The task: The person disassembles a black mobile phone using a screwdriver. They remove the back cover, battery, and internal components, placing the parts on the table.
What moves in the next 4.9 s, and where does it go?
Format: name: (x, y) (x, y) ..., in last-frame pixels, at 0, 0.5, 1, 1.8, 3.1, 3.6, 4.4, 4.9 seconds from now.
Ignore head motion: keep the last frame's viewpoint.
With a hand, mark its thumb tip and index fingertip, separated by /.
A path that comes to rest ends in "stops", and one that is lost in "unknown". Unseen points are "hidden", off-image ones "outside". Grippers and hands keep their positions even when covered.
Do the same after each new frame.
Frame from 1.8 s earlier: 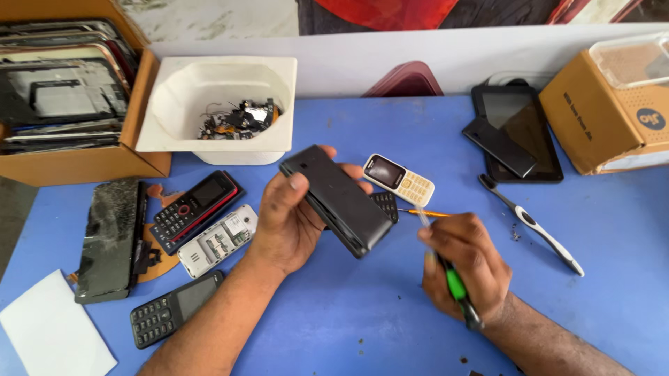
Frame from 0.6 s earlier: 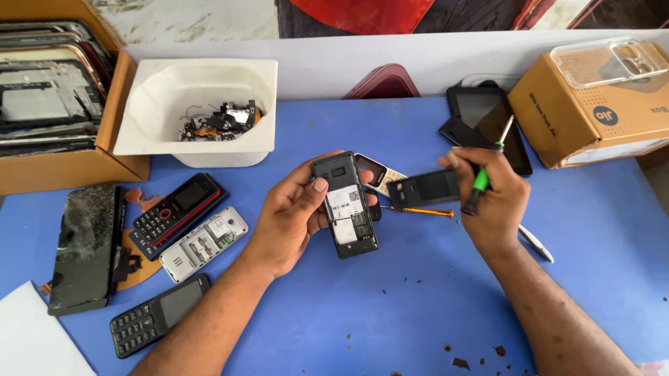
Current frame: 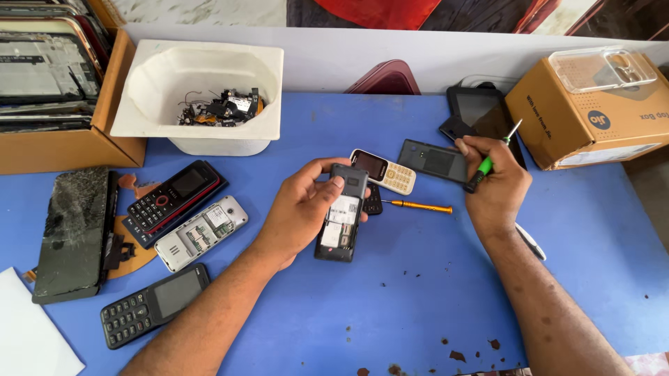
black mobile phone body: (342, 213) (340, 237) (339, 240) (310, 197) (340, 253) (368, 228) (370, 230) (380, 223)
black phone back cover: (435, 161) (419, 163) (412, 159) (415, 159) (358, 172) stops
black plastic inner phone frame: (348, 181) (363, 211) (360, 216) (318, 164) (354, 222) (365, 200) (367, 199) (376, 198)
green and black screwdriver: (488, 162) (457, 167) (445, 178) (449, 172) (418, 225) (418, 224) (423, 226) (415, 228)
cream keypad phone: (383, 171) (383, 171) (382, 169) (371, 166) (365, 158) stops
left hand: (341, 180)/(352, 163) (360, 210)/(365, 196) (358, 219)/(359, 197) (313, 162)/(313, 147) (357, 221)/(351, 207) (343, 191)/(363, 179) (350, 210)/(365, 169) (359, 211)/(373, 171)
right hand: (463, 144)/(470, 139) (434, 163)/(437, 151) (415, 180)/(416, 160) (420, 180)/(428, 160) (382, 248)/(382, 207) (386, 241)/(383, 199) (391, 246)/(390, 224) (380, 255)/(382, 221)

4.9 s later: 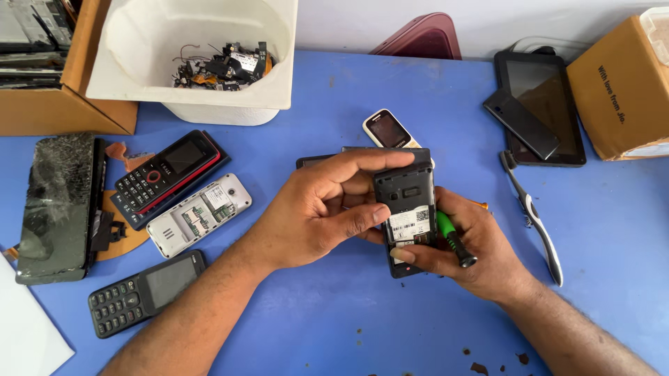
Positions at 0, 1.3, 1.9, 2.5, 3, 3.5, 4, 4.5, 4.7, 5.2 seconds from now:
black mobile phone body: (408, 221) (406, 218) (407, 220) (406, 218) (404, 219) (404, 218) (405, 217) (406, 220) (406, 218) (399, 206)
black plastic inner phone frame: (405, 190) (404, 186) (406, 188) (404, 186) (404, 189) (403, 187) (407, 190) (407, 191) (407, 190) (392, 179)
left hand: (386, 211)/(407, 160) (384, 205)/(402, 154) (384, 207)/(406, 156) (383, 207)/(403, 154) (385, 209)/(405, 158) (385, 206)/(406, 156) (386, 209)/(406, 158) (387, 207)/(401, 160) (386, 207)/(401, 161) (371, 194)/(387, 152)
right hand: (402, 253)/(406, 214) (400, 249)/(408, 217) (405, 254)/(406, 211) (410, 242)/(401, 210) (406, 238)/(401, 210) (403, 251)/(403, 204) (401, 246)/(399, 204) (399, 248)/(400, 209) (399, 246)/(401, 205) (424, 240)/(397, 203)

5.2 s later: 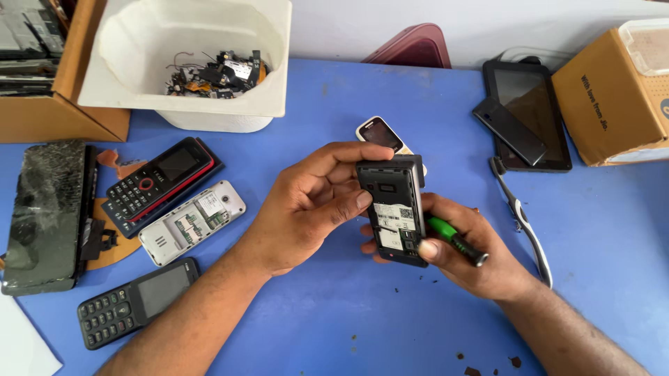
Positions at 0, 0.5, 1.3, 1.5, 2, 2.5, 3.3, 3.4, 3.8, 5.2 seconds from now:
black mobile phone body: (394, 212) (387, 204) (390, 198) (386, 197) (384, 208) (407, 205) (408, 224) (410, 224) (414, 223) (406, 222)
black plastic inner phone frame: (388, 185) (378, 188) (382, 184) (378, 182) (378, 182) (400, 174) (410, 207) (412, 208) (409, 206) (399, 194)
green and black screwdriver: (438, 226) (440, 223) (444, 221) (442, 222) (434, 228) (454, 215) (455, 222) (456, 224) (466, 225) (447, 223)
left hand: (367, 200)/(383, 159) (390, 225)/(386, 139) (393, 227)/(378, 131) (386, 217)/(372, 131) (390, 205)/(372, 151) (384, 211)/(394, 142) (406, 251)/(416, 174) (406, 253)/(420, 175) (402, 248)/(420, 173) (390, 237)/(404, 159)
right hand: (419, 246)/(393, 209) (403, 255)/(403, 208) (405, 245)/(408, 210) (402, 247)/(405, 214) (404, 237)/(396, 222) (434, 207)/(405, 212) (408, 241)/(423, 185) (408, 241)/(426, 187) (421, 224)/(434, 188) (416, 210)/(420, 179)

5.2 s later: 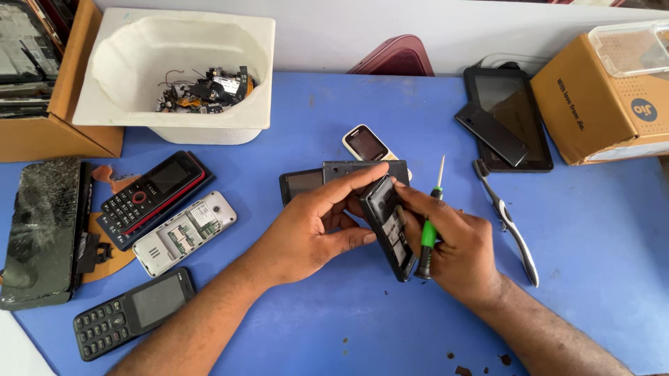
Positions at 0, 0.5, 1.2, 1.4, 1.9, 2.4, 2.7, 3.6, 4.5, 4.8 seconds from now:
black mobile phone body: (390, 228) (379, 230) (382, 231) (380, 230) (389, 242) (390, 252) (377, 281) (369, 292) (364, 285) (364, 283)
black plastic inner phone frame: (383, 202) (371, 207) (376, 216) (377, 217) (387, 233) (384, 234) (383, 245) (383, 254) (383, 244) (384, 242)
green and black screwdriver: (430, 228) (440, 226) (445, 214) (441, 220) (444, 222) (447, 230) (460, 247) (450, 247) stops
left hand: (374, 242)/(385, 168) (376, 240)/(386, 175) (381, 259)/(387, 184) (383, 262)/(385, 186) (391, 284)/(392, 202) (384, 280)/(389, 199) (372, 271)/(391, 212) (375, 269)/(397, 229) (370, 248)/(394, 223) (370, 246)/(396, 220)
right hand: (400, 217)/(401, 187) (399, 222)/(407, 207) (400, 232)/(407, 194) (392, 246)/(405, 199) (394, 259)/(410, 207) (388, 265)/(412, 214) (393, 280)/(418, 235) (387, 284)/(409, 243) (385, 274)/(410, 235) (384, 273)/(411, 236)

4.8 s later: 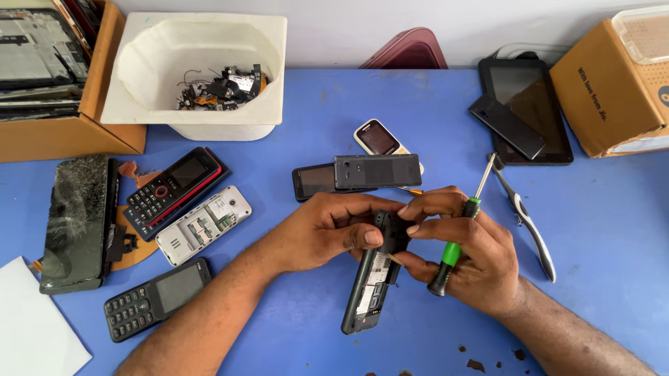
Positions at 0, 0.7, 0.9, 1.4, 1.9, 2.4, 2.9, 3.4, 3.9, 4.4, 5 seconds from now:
black mobile phone body: (372, 273) (372, 248) (369, 251) (360, 241) (346, 234) (337, 224) (323, 216) (329, 221) (333, 222) (338, 229) (367, 249)
black plastic inner phone frame: (392, 233) (436, 201) (462, 191) (460, 199) (456, 201) (441, 207) (381, 231) (380, 235) (383, 217) (404, 225) (404, 225)
green and black screwdriver: (458, 238) (500, 200) (506, 187) (491, 190) (487, 197) (474, 198) (422, 235) (403, 240) (428, 224) (468, 217) (458, 244)
left hand: (378, 236)/(405, 212) (367, 212)/(405, 189) (364, 212)/(404, 186) (347, 202)/(395, 176) (326, 194)/(378, 167) (310, 179)/(359, 154) (290, 170)/(354, 149) (299, 175)/(356, 153) (303, 175)/(359, 155) (321, 183)/(345, 197) (373, 204)/(389, 190)
right hand: (392, 263)/(418, 227) (443, 217)/(468, 179) (479, 204)/(478, 169) (481, 211)/(468, 178) (487, 203)/(465, 186) (467, 218)/(452, 194) (385, 255)/(385, 228) (379, 253)/(373, 238) (398, 228)/(396, 212) (413, 232)/(433, 192) (389, 241)/(418, 213)

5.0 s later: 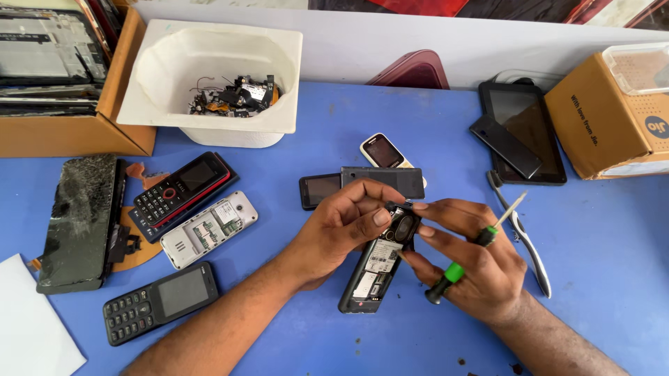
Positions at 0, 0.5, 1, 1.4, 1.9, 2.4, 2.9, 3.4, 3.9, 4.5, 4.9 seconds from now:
black mobile phone body: (378, 259) (392, 266) (392, 264) (389, 269) (384, 264) (389, 253) (390, 250) (380, 244) (383, 247) stops
green and black screwdriver: (468, 257) (460, 257) (461, 252) (461, 250) (464, 257) (471, 266) (475, 255) (524, 258) (511, 262) (511, 260) (512, 254)
left hand: (386, 215)/(399, 203) (391, 220)/(401, 203) (386, 211)/(403, 203) (390, 224)/(400, 211) (387, 220)/(403, 205) (386, 227)/(405, 200) (389, 230)/(407, 201) (379, 202)/(412, 199) (386, 208)/(414, 202) (388, 216)/(413, 210) (389, 215)/(413, 210)
right hand: (399, 253)/(432, 226) (400, 243)/(420, 223) (400, 247)/(426, 219) (399, 249)/(422, 219) (406, 248)/(430, 226) (420, 240)/(434, 236) (423, 236)/(440, 225) (569, 278)/(490, 224) (538, 283)/(462, 230) (525, 257)/(476, 232) (513, 246)/(472, 230)

